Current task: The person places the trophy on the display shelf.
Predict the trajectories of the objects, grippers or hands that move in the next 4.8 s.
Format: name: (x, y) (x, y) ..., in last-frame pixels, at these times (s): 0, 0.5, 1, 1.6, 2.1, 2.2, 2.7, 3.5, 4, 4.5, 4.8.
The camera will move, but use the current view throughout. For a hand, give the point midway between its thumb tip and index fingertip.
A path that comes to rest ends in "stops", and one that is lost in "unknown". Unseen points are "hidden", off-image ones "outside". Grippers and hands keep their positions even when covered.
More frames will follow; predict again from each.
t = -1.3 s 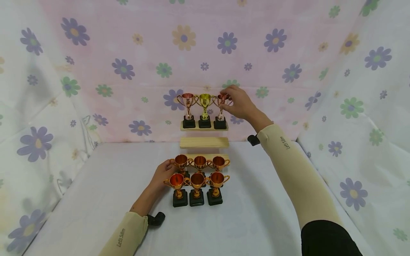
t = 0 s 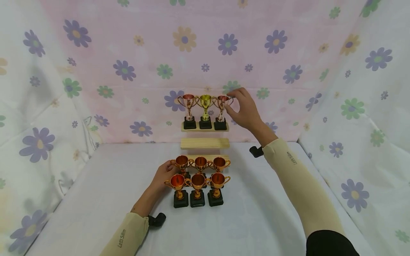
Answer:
orange-bronze trophy with black base: (218, 168) (218, 168) (218, 168) (218, 168) (218, 168) (218, 168) (218, 168) (221, 166) (222, 165) (222, 162) (222, 157)
right hand: (222, 100) (232, 100) (229, 124) (220, 147) (215, 161) (214, 163) (212, 164) (215, 162) (217, 159) (217, 153) (216, 148)

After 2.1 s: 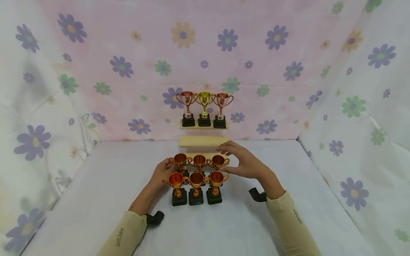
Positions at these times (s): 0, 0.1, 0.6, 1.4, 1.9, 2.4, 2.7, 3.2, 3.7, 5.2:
orange-bronze trophy with black base: (217, 166) (217, 166) (217, 166) (220, 165) (221, 164) (221, 161) (221, 156) (218, 149) (210, 142) (185, 130)
right hand: (214, 160) (213, 162) (211, 163) (214, 161) (216, 157) (216, 152) (215, 147) (212, 139) (205, 131) (178, 119)

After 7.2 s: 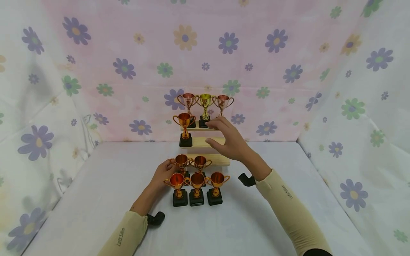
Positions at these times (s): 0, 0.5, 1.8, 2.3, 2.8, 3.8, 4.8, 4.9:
orange-bronze trophy with black base: (216, 188) (216, 188) (217, 188) (217, 187) (222, 181) (222, 156) (211, 130) (209, 130)
right hand: (202, 133) (211, 152) (210, 181) (212, 180) (217, 173) (218, 147) (207, 119) (205, 119)

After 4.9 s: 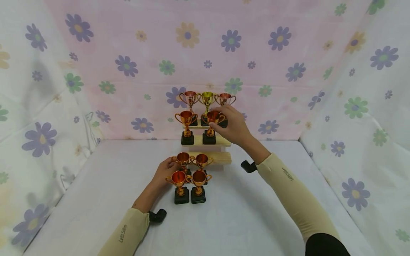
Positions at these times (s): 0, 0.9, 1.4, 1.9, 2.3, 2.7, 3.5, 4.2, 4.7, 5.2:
right hand: (207, 117) (200, 117) (201, 117) (206, 119) (216, 126) (217, 136) (201, 158) (196, 161) (198, 159) (202, 156)

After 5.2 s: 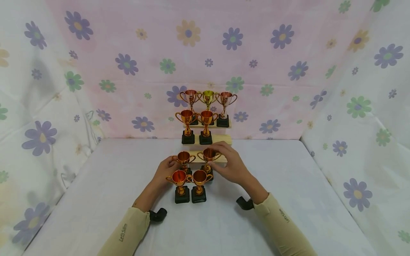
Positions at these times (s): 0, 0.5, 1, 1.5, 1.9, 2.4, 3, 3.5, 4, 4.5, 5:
orange-bronze trophy with black base: (208, 165) (211, 162) (216, 154) (222, 144) (224, 137) (223, 132) (223, 129) stops
right hand: (203, 155) (207, 151) (214, 143) (220, 133) (222, 126) (220, 122) (221, 118) (220, 117) (221, 116) (225, 121) (223, 135)

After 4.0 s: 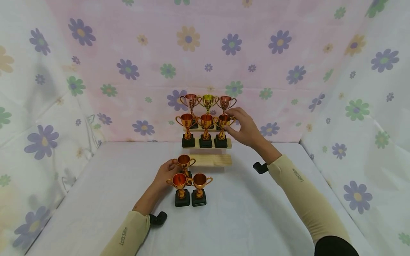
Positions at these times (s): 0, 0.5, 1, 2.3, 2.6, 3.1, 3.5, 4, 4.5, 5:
orange-bronze trophy with black base: (199, 189) (199, 189) (199, 189) (199, 189) (199, 189) (199, 190) (200, 189) (203, 186) (206, 181) (207, 174)
right hand: (220, 119) (225, 124) (222, 138) (201, 173) (194, 180) (192, 182) (192, 181) (195, 177) (199, 172) (200, 165)

